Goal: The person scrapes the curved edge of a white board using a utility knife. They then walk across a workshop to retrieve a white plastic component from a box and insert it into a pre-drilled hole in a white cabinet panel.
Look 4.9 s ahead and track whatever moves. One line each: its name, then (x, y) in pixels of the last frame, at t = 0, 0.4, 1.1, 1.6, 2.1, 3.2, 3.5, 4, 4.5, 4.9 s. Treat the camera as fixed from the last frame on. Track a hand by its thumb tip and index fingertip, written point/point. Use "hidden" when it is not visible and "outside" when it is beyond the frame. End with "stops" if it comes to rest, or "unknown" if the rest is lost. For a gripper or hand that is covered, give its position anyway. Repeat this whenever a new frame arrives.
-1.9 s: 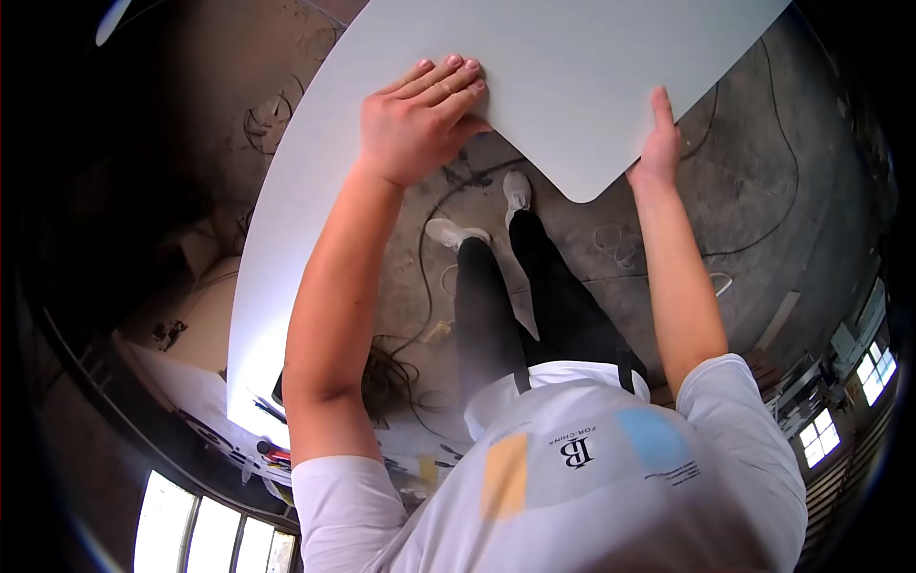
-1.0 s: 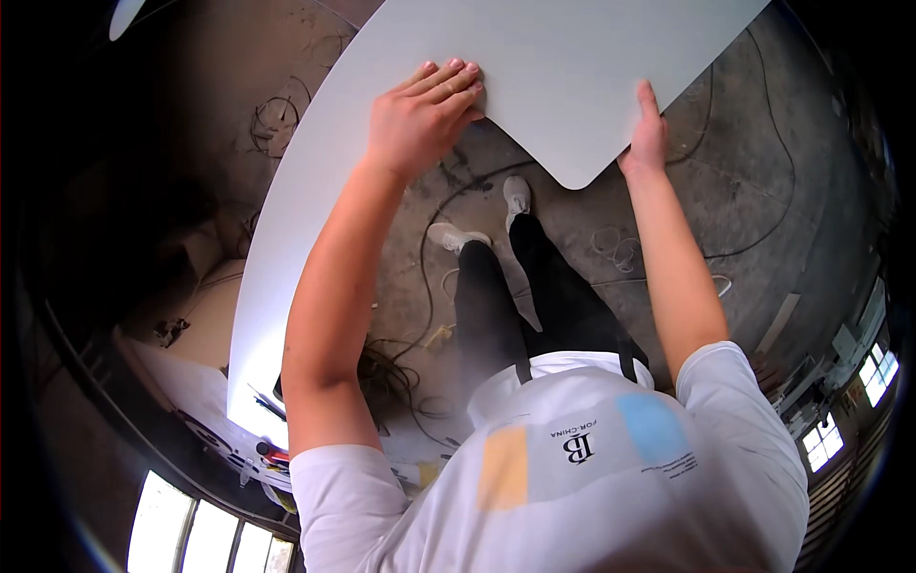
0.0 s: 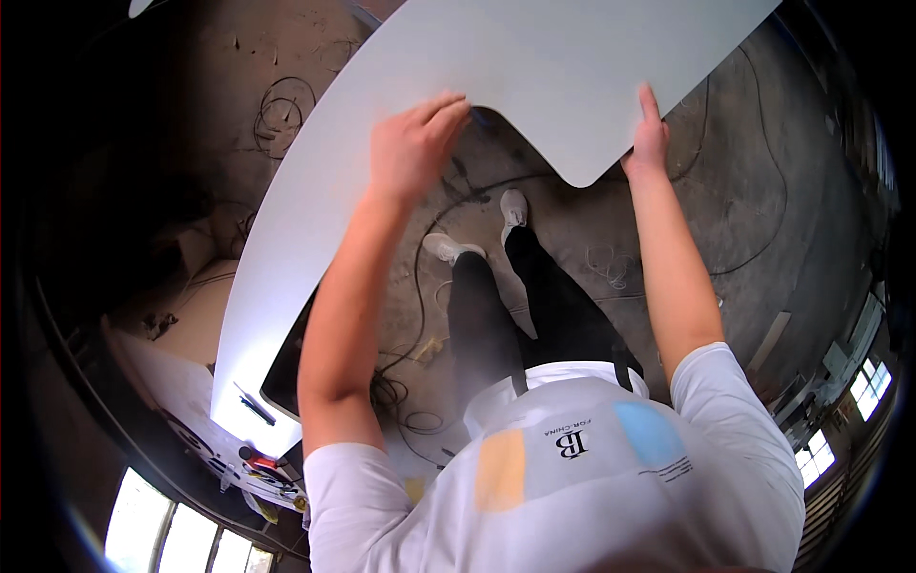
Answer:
black utility knife: (256, 407) (256, 407) (252, 379) (456, 157) (461, 144) (488, 135) (496, 138) (516, 199) (370, 248) (364, 254)
left hand: (460, 114)/(466, 106) (313, 339)/(313, 337) (261, 368)/(258, 375) (468, 183)/(481, 186) (469, 167)/(484, 162) (495, 164)/(502, 171) (499, 166)/(500, 171) (520, 217)/(524, 223) (388, 232)/(395, 237) (379, 237)/(387, 243)
right hand: (644, 86)/(629, 84) (654, 84)/(633, 82) (569, 195)/(555, 204) (459, 167)/(446, 174) (456, 153)/(449, 167) (488, 138)/(474, 152) (494, 138)/(479, 150) (533, 167)/(516, 174) (512, 112)/(496, 48) (466, 83)/(468, 15)

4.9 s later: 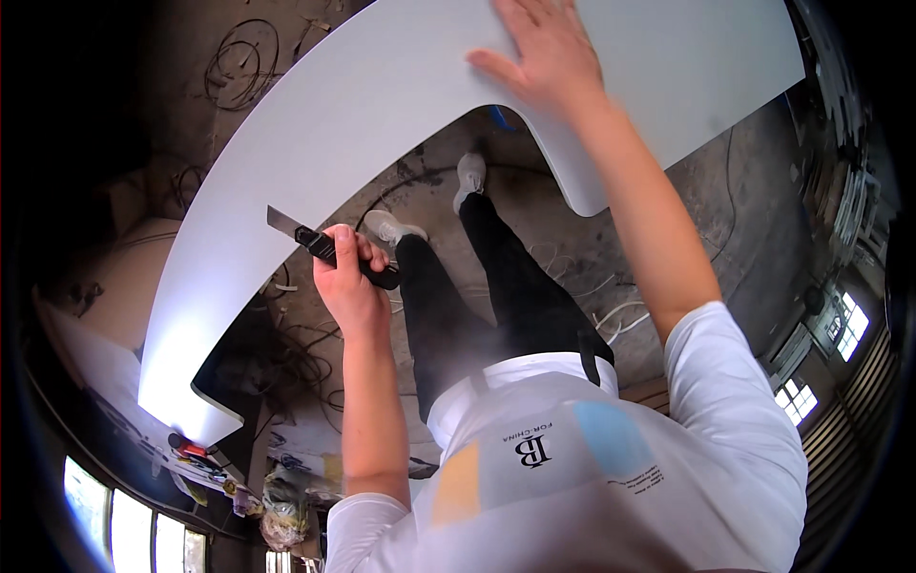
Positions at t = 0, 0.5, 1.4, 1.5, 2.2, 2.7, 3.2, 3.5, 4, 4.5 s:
black utility knife: (322, 245) (307, 273) (374, 256) (378, 255) (373, 262) (369, 267) (399, 211) (457, 147) (451, 147) (487, 135)
left hand: (342, 226)/(350, 234) (321, 248)/(334, 256) (399, 244)/(403, 249) (403, 243)/(407, 249) unknown
right hand: (481, 64)/outside (386, 218)/(375, 136) (531, 119)/(555, 56) unknown

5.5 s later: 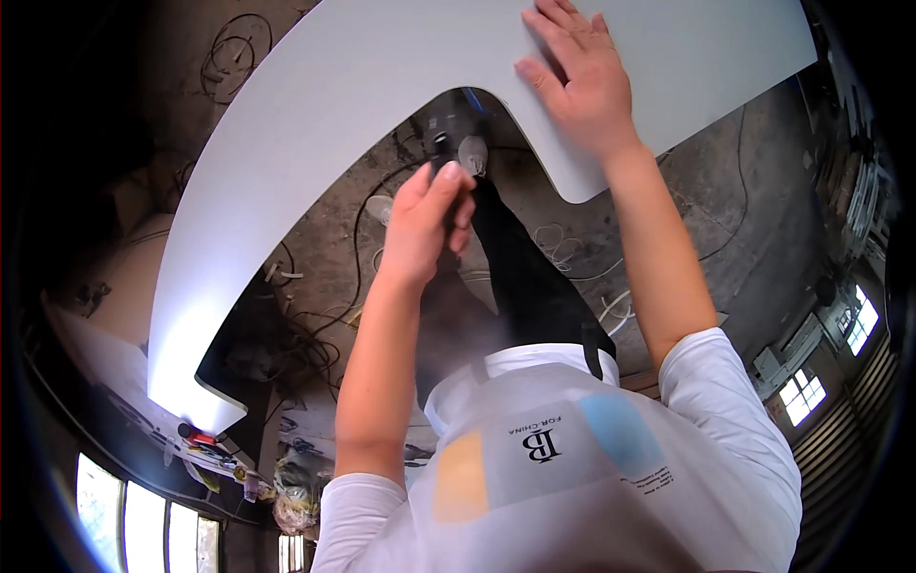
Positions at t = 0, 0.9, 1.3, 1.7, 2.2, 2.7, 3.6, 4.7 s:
black utility knife: (442, 153) (392, 277) (357, 349) (312, 376) (228, 359) (247, 365) (241, 367) (228, 360)
left hand: (462, 168)/(474, 191) (378, 284)/(413, 273) (349, 362)/(372, 340) (312, 384)/(322, 369) (227, 361)/(231, 348) (237, 360)/(238, 352) (233, 361)/(235, 366) (223, 356)/(220, 362)
right hand: (532, 57)/(539, 16) (483, 62)/(484, 23) (325, 332)/(309, 318) (282, 352)/(301, 351) (195, 289)/(172, 287) (174, 283)/(158, 260) (184, 293)/(159, 270) (195, 298)/(161, 282)

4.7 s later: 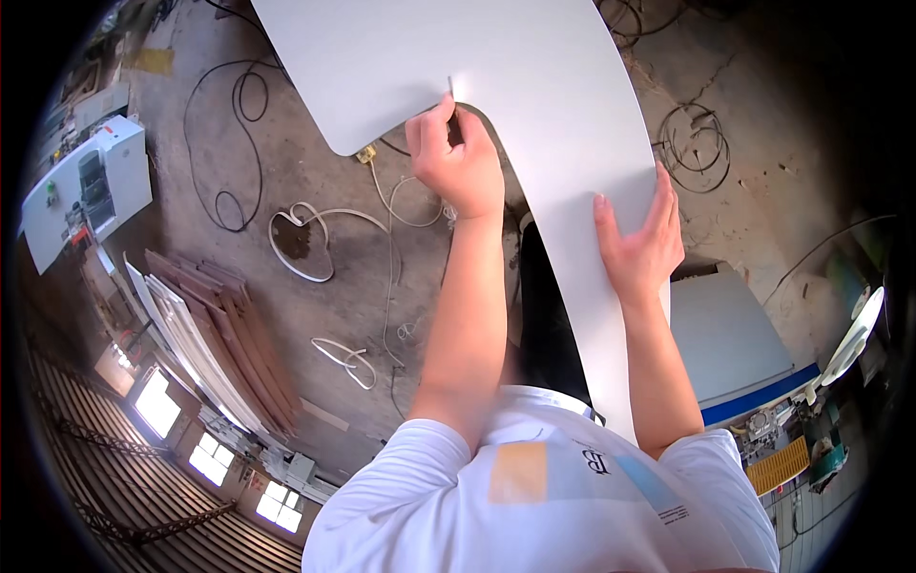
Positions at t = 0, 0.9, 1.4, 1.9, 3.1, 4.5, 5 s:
black utility knife: (455, 126) (468, 144) (455, 129) (494, 108) (458, 242) (523, 426) (553, 409)
left hand: (461, 109)/(454, 102) (484, 122)/(479, 118) (471, 108)/(467, 103) (487, 109)/(487, 102) (466, 250)/(481, 243) (524, 427)/(530, 427) (551, 412)/(558, 407)
right hand: (603, 197)/(662, 163) (619, 199)/(678, 168) (622, 197)/(679, 168) (627, 195)/(684, 167) (526, 373)/(529, 364) (647, 440)/(660, 440) (642, 443)/(649, 442)

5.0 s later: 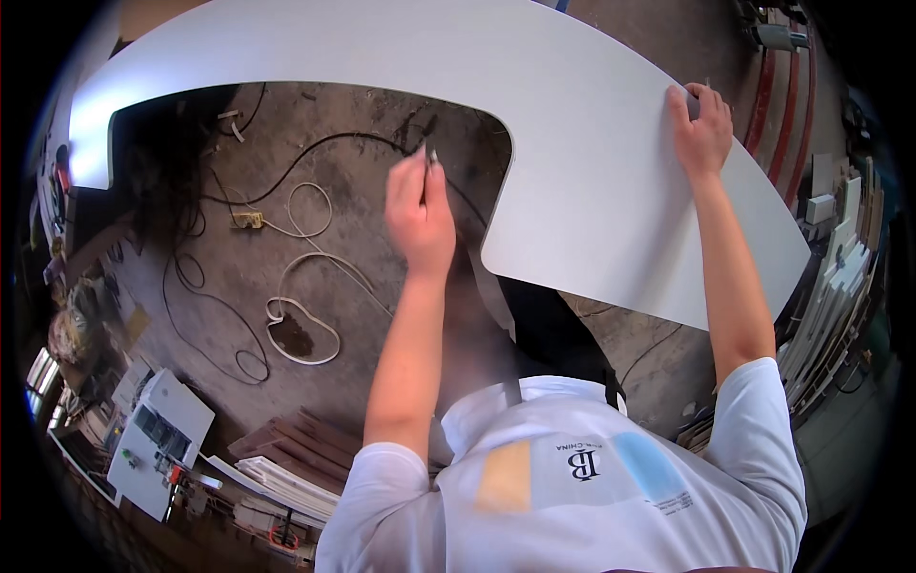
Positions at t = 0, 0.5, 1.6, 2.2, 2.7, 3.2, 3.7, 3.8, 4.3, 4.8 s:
black utility knife: (429, 162) (365, 108) (477, 264) (409, 307) (464, 207) (457, 194) (332, 254) (303, 275) (260, 285) (175, 219)
left hand: (436, 170)/(432, 153) (372, 94)/(365, 87) (465, 269)/(487, 269) (435, 304)/(431, 319) (487, 218)/(476, 215) (485, 199)/(477, 195) (340, 244)/(348, 242) (311, 261)/(323, 258) (252, 273)/(264, 271) (181, 211)/(193, 214)
right hand: (674, 90)/(689, 90) (675, 90)/(689, 88) (679, 85)/(690, 81) (679, 217)/(686, 212) (695, 286)/(676, 273) (669, 262)/(661, 278) (520, 88)/(545, 42) (535, 88)/(557, 43) (560, 81)/(588, 39) (284, 92)/(290, 60)

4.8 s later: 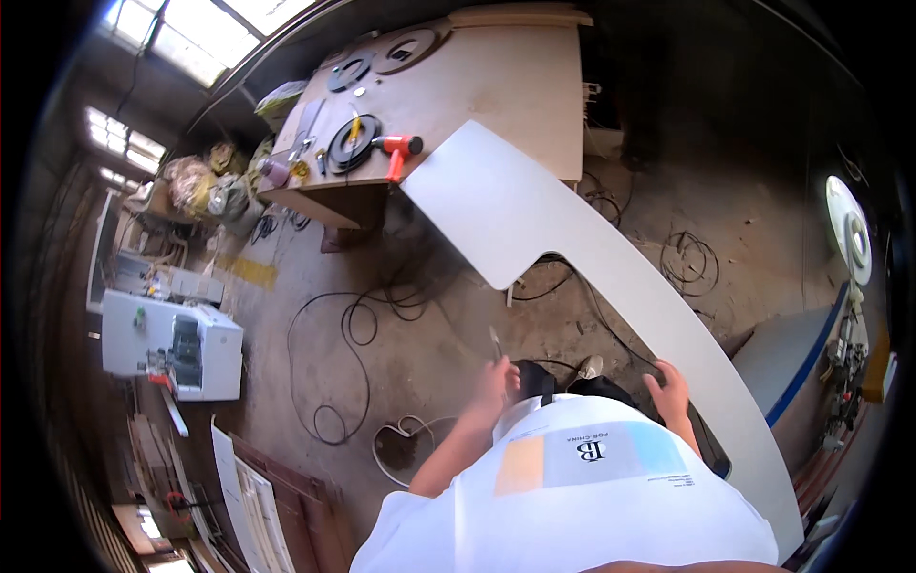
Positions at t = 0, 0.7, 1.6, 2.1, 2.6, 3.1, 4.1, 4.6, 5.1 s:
black utility knife: (499, 355) (468, 170) hidden hidden hidden hidden hidden hidden hidden
left hand: (515, 361)/(516, 369) (493, 178)/(490, 168) (575, 512)/(575, 511) outside outside outside outside unknown
right hand: (649, 383)/(661, 366) (535, 438)/(524, 437) (520, 506)/(516, 493) (517, 533)/(514, 522) (509, 568)/(513, 568) outside outside unknown

